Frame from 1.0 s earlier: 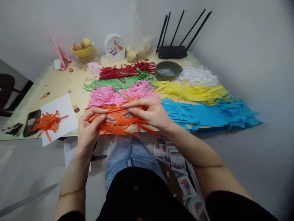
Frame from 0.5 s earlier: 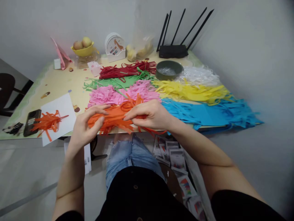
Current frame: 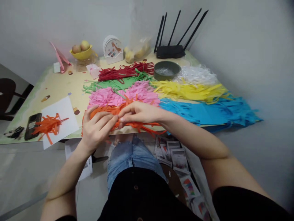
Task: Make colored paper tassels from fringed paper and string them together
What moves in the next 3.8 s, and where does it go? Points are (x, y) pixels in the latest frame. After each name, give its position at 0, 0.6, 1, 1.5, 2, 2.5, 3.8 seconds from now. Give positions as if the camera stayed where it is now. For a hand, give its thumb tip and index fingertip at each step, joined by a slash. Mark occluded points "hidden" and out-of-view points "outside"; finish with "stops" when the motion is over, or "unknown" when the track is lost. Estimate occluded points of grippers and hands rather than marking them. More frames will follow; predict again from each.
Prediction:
orange fringed paper tassel: (115, 118) (119, 110) (117, 103) (121, 103) (124, 103) (117, 116) (115, 124)
left hand: (113, 121)/(118, 120) (114, 108)/(119, 103) (96, 99)/(99, 95) unknown
right hand: (120, 122)/(118, 123) (120, 105)/(117, 104) (139, 73)/(136, 73) (158, 67)/(162, 65) (126, 95)/(125, 95) (116, 108)/(116, 108) (110, 113)/(109, 116)

